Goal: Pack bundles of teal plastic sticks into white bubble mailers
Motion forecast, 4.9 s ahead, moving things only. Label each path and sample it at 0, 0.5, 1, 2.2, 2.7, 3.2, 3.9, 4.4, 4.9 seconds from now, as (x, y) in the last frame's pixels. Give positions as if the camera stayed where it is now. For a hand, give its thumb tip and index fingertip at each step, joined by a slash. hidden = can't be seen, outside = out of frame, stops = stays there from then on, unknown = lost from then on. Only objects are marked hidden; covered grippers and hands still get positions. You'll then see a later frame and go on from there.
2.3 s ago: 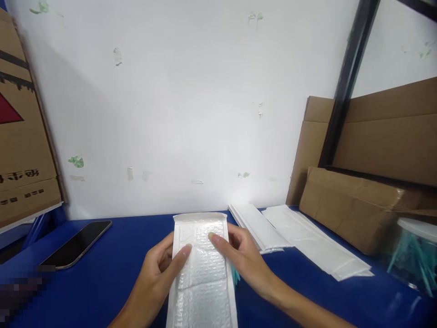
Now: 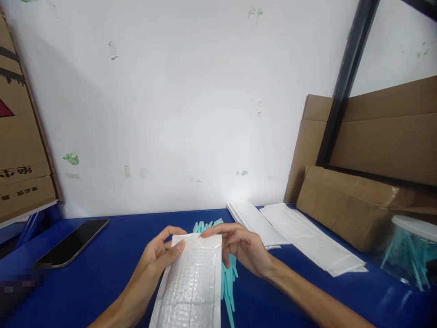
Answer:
white bubble mailer: (190, 286) (249, 284) (322, 223) (256, 227) (257, 226) (257, 226) (256, 222) stops
left hand: (186, 239)/(186, 237) (187, 238)/(197, 237) (190, 241)/(191, 257) (183, 239)/(185, 254) (183, 240)/(186, 253) (184, 240)/(186, 254) (193, 263)/(200, 239) (196, 271)/(206, 250) (195, 276)/(201, 247)
right hand: (226, 239)/(204, 241) (251, 223)/(248, 245) (277, 166)/(266, 170) (231, 201)/(232, 196) (241, 205)/(241, 199) (250, 204)/(250, 201) (234, 226)/(241, 235) (223, 245)/(236, 258) (221, 247)/(236, 259)

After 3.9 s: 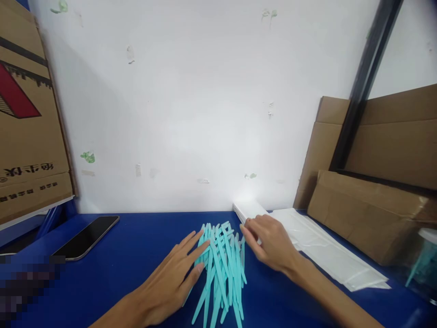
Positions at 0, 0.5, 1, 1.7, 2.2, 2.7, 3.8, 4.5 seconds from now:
bundle of teal plastic sticks: hidden hidden hidden hidden (197, 242) (193, 245) (185, 245) (174, 245)
left hand: (201, 265)/(208, 241) (204, 273)/(214, 252) (203, 278)/(209, 248) (205, 275)/(209, 247) (191, 264)/(199, 261) (202, 265)/(200, 236) (178, 251)/(184, 240) (159, 256)/(168, 247)
right hand: (244, 229)/(250, 239) (231, 248)/(245, 263) stops

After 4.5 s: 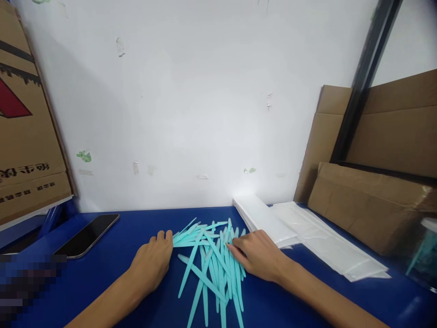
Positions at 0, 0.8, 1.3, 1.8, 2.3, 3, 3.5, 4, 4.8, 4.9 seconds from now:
bundle of teal plastic sticks: (174, 241) (157, 226) (151, 224) (162, 220) (151, 219) (157, 219) (129, 230) (146, 231) (149, 219) (151, 220)
left hand: (159, 252)/(168, 243) (151, 232)/(153, 237) (164, 212)/(158, 228) (172, 218)/(168, 239) (165, 217)/(167, 237) (166, 218)/(167, 241) unknown
right hand: (231, 245)/(244, 257) (230, 245)/(244, 257) (233, 238)/(243, 253) (220, 232)/(218, 219) (130, 168)/(133, 169) (145, 169)/(143, 166) (103, 190)/(105, 167) (110, 182)/(114, 204) (129, 183)/(143, 166) (128, 185)/(145, 162)

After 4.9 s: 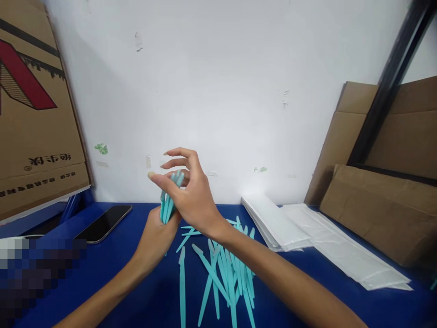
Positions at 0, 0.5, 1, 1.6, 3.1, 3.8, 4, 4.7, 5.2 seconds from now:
bundle of teal plastic sticks: (167, 211) (162, 213) (161, 213) (167, 227) (197, 246) (199, 247) (204, 257) stops
left hand: (185, 209)/(172, 228) (187, 212)/(174, 223) (186, 213)/(177, 217) (189, 220)/(175, 241) (210, 232)/(209, 265) (212, 231)/(212, 261) (216, 240)/(216, 275) (209, 249)/(214, 283) (209, 250)/(212, 285)
right hand: (151, 176)/(165, 155) (157, 172)/(136, 176) (150, 179)/(132, 179) (155, 187)/(150, 213) (213, 227)/(209, 241) (215, 227)/(207, 232) (210, 233)/(210, 243) (211, 232)/(209, 245) (212, 232)/(206, 243)

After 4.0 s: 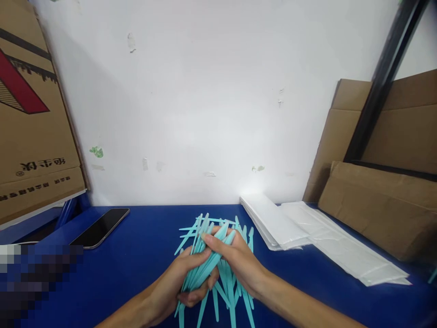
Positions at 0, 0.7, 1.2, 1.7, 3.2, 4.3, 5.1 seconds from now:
bundle of teal plastic sticks: (201, 260) (201, 259) (202, 259) (206, 255) (186, 238) (164, 227) (191, 245)
single teal plastic stick: (218, 287) (218, 287) (218, 287) (218, 287) (201, 237) hidden hidden
left hand: (213, 242)/(214, 278) (207, 251)/(212, 285) (207, 251)/(210, 287) (211, 240)/(214, 279) (198, 227)/(203, 236) (187, 211)/(174, 234) (193, 244)/(189, 254)
right hand: (207, 235)/(207, 244) (208, 234)/(206, 247) (209, 234)/(203, 245) (217, 224)/(203, 225) (205, 243)/(207, 254) (198, 281)/(205, 288) (217, 280)/(207, 250)

